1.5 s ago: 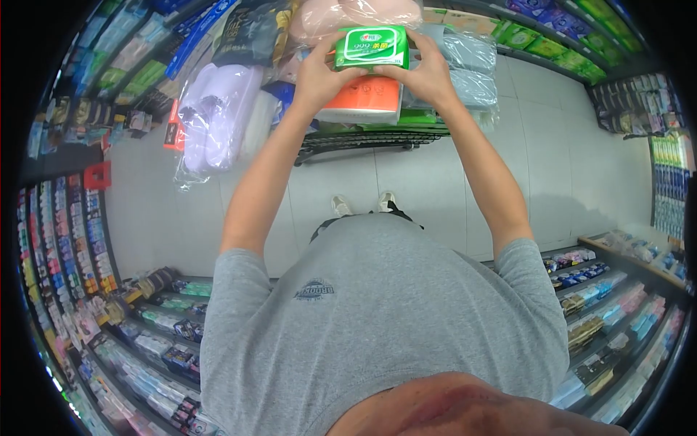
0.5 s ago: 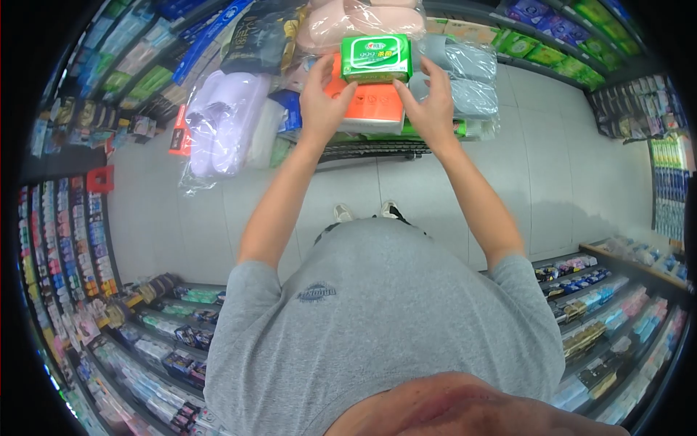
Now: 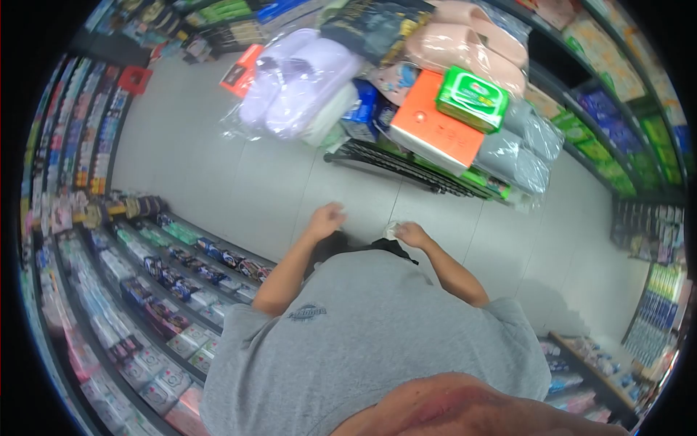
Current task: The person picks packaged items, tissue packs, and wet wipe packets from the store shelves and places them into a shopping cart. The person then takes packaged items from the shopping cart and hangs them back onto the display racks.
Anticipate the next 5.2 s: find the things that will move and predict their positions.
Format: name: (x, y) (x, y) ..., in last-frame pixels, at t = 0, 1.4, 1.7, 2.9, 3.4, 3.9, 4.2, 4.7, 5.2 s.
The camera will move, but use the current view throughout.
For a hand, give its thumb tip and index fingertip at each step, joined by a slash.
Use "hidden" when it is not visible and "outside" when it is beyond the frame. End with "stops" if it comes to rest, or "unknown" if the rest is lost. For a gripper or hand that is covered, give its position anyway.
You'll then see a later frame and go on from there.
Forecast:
left hand: (341, 218)/(336, 212) (217, 269)/(219, 272) (166, 204)/(168, 204) (141, 89)/(143, 90) (154, 107)/(155, 107) outside outside outside outside
right hand: (397, 236)/(402, 234) (267, 181)/(274, 180) (205, 130)/(211, 131) (175, 69)/(177, 71) (213, 66)/(216, 68) outside outside outside outside

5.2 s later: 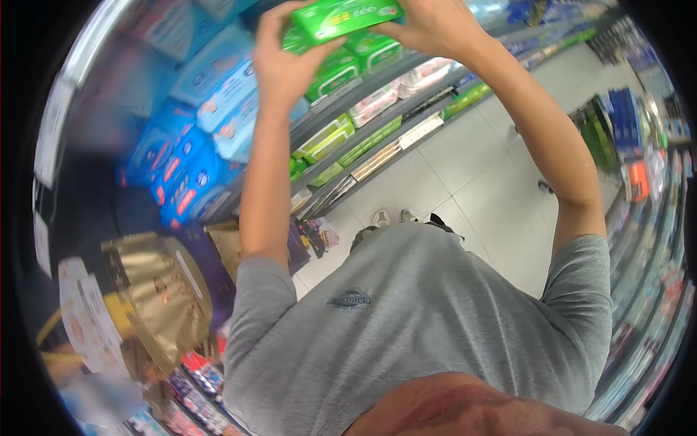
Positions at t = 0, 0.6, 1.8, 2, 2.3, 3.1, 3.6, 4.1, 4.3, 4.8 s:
green wet wipe packet: (345, 16) (465, 233) (608, 302) (616, 297) (634, 290) (653, 250) (658, 223) (668, 179) (668, 168) (663, 152)
left hand: (344, 41)/(308, 7) (472, 219)/(471, 208) (618, 299)/(615, 296) (627, 293)/(621, 292) (644, 286)/(638, 283) (660, 246)/(655, 245) (665, 221)/(660, 215) (674, 187)/(669, 174) (674, 180)/(670, 163) (668, 164)/(665, 152)
right hand: (388, 25)/outside (483, 240)/(485, 236) (614, 312)/(612, 309) (623, 304)/(619, 303) (639, 295)/(636, 293) (659, 253)/(656, 251) (665, 225)/(662, 222) (675, 184)/(671, 179) (675, 170)/(671, 166) (671, 154)/(666, 148)

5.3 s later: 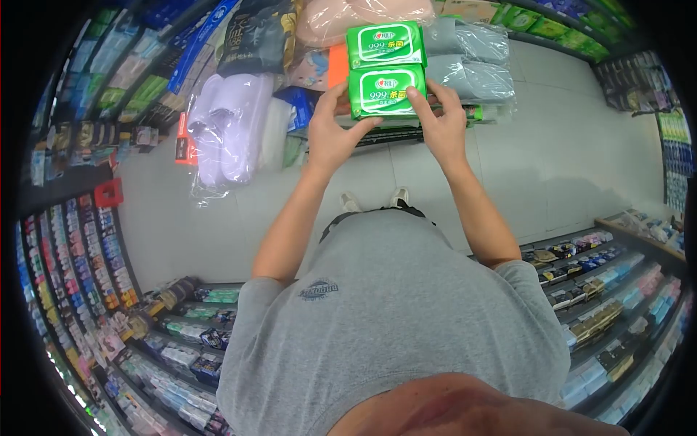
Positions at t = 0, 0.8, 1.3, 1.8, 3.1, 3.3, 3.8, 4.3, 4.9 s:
black pouch with gold lettering: (258, 38) (258, 38) (258, 38) (258, 38) (258, 38) (258, 38) (258, 38) (259, 35) (216, 54)
left hand: (377, 121)/(347, 84) (376, 131)/(340, 89) (369, 136)/(339, 99) (366, 146)/(349, 119) (240, 250)/(243, 249) (221, 239)/(225, 240) (179, 80)/(177, 65) (235, 43)/(238, 47) (188, 79)/(194, 52)
right hand: (409, 92)/(423, 81) (412, 115)/(437, 96) (408, 117)/(429, 98) (408, 148)/(426, 128) (305, 222)/(312, 219) (322, 200)/(327, 200) (261, 64)/(292, 40) (268, 49)/(287, 30) (232, 77)/(268, 39)

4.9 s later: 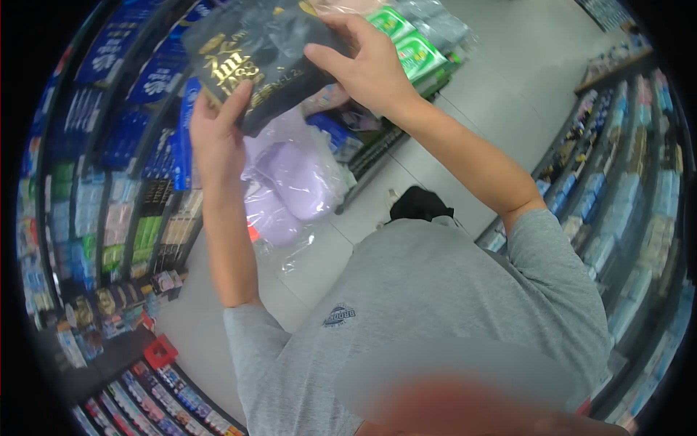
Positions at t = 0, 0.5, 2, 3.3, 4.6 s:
black pouch with gold lettering: (265, 60) (468, 112) (581, 40) (589, 3) hidden
left hand: (247, 85)/(233, 70) (479, 154)/(453, 122) (584, 37)/(579, 32) outside unknown
right hand: (310, 55)/(322, 24) (509, 133)/(502, 108) (592, 41)/(590, 42) (595, 2)/(595, 3) unknown

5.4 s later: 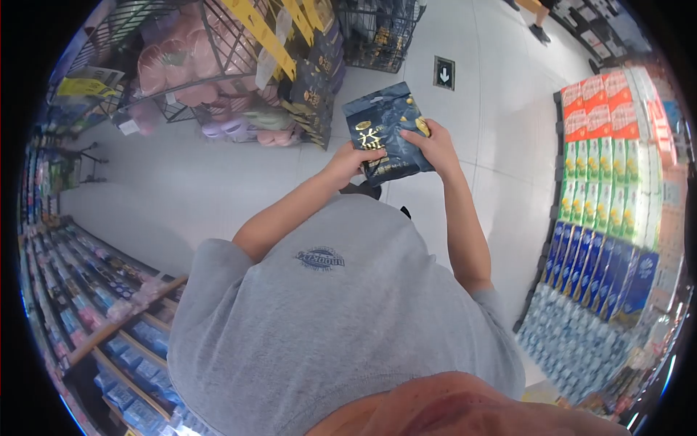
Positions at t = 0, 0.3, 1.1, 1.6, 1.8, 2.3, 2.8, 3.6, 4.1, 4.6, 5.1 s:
black pouch with gold lettering: (389, 133) (385, 80) (332, 68) (325, 66) (325, 67) (326, 74) (324, 61) hidden hidden hidden hidden
left hand: (383, 153)/(382, 144) (381, 87)/(378, 81) (315, 41)/(310, 44) (302, 38)/(303, 42) (301, 41)/(304, 45) (302, 51)/(306, 64) (350, 143)/(349, 149) (297, 265)/(300, 264) (228, 304)/(233, 303) (191, 278)/(196, 279) (98, 233)/(100, 234)
right hand: (404, 132)/(411, 128) (396, 63)/(406, 64) (331, 25)/(328, 26) (312, 21)/(316, 25) (312, 22)/(317, 28) (313, 32)/(320, 33) (384, 76)/(390, 72) (322, 162)/(328, 159) (190, 204)/(194, 200) (152, 181)/(156, 177) (148, 179)/(153, 175)

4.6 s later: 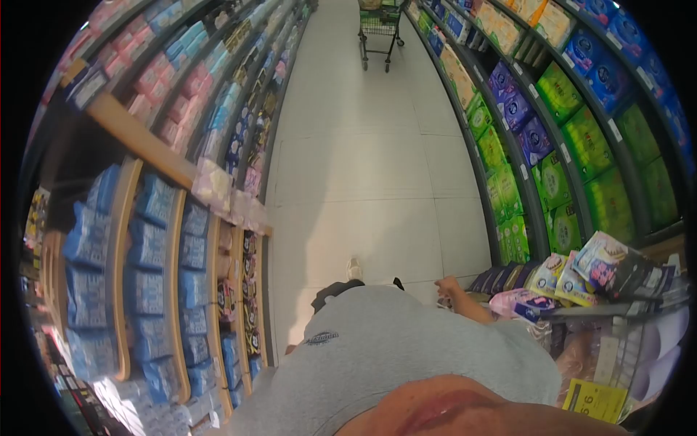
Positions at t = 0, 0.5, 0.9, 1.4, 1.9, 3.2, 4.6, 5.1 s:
gold and purple pouch: hidden hidden hidden (370, 2) (370, 2) outside (377, 21) (392, 29)
left hand: (308, 337)/(307, 342) (332, 125)/(330, 128) (312, 125)/(313, 130) (319, 82)/(319, 85) (353, 16)/(350, 18) (359, 1)/(359, 0) (375, 18)/(376, 24) (393, 28)/(391, 34)
right hand: (432, 283)/(436, 287) (417, 232)/(421, 238) (417, 111)/(420, 115) (396, 65)/(399, 69) (400, 38)/(403, 40) outside (375, 20)/(375, 26) (388, 24)/(388, 30)

